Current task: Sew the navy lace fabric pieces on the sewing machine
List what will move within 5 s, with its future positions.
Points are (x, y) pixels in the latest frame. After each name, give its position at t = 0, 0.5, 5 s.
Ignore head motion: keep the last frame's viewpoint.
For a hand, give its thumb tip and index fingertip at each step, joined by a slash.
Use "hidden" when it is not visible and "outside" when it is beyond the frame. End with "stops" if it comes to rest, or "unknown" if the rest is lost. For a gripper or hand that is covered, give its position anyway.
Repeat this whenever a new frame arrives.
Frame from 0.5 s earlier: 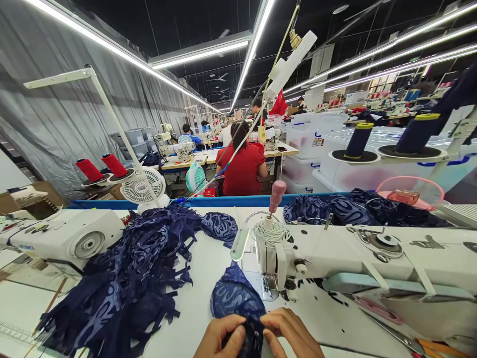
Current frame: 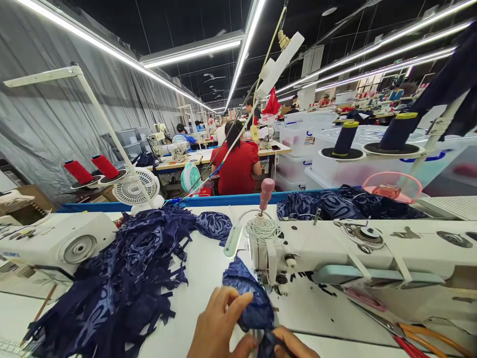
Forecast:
navy lace bra piece: (252, 310) (269, 343) (238, 340)
left hand: (256, 339)/(257, 298) (273, 337)/(271, 329) (240, 332)/(239, 334)

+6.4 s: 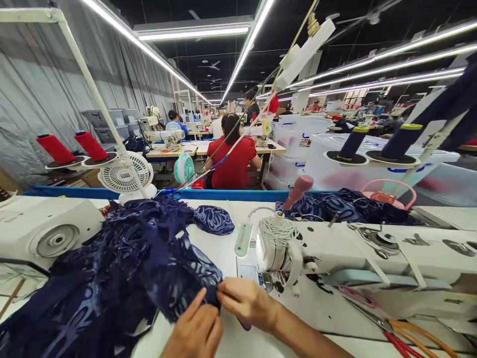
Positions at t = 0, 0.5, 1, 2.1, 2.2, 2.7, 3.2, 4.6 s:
navy lace bra piece: (190, 283) (213, 289) (214, 285) (223, 273) stops
left hand: (208, 317)/(218, 320) (248, 329)/(244, 332) (250, 322)/(246, 318) (264, 331)/(265, 295) (263, 328)/(264, 293) (255, 305)/(262, 293) (253, 293)/(255, 299) (253, 296)/(263, 298)
right hand: (219, 292)/(214, 297) (270, 306)/(254, 300) unknown

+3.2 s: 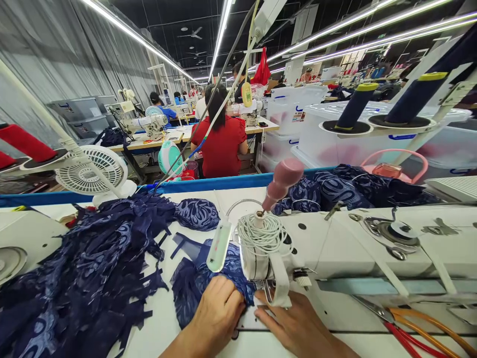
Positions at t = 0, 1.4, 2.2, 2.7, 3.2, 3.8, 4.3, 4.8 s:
left hand: (239, 299)/(242, 304) (240, 302)/(250, 303) (240, 305)/(251, 303) (237, 304)/(250, 305) stops
right hand: (268, 306)/(258, 305) (272, 294)/(258, 293) (270, 301)/(256, 298) (266, 305)/(257, 302) (265, 307)/(256, 303) (271, 306)/(258, 305) (271, 305)/(256, 302) (272, 309)/(258, 304)

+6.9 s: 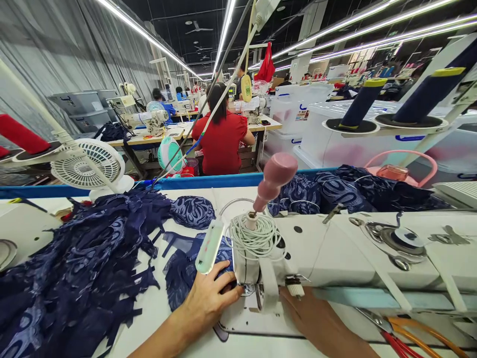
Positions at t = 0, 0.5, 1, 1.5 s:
right hand: (292, 298)/(272, 286) (283, 313)/(271, 306) (283, 294)/(268, 291) (280, 307)/(266, 293)

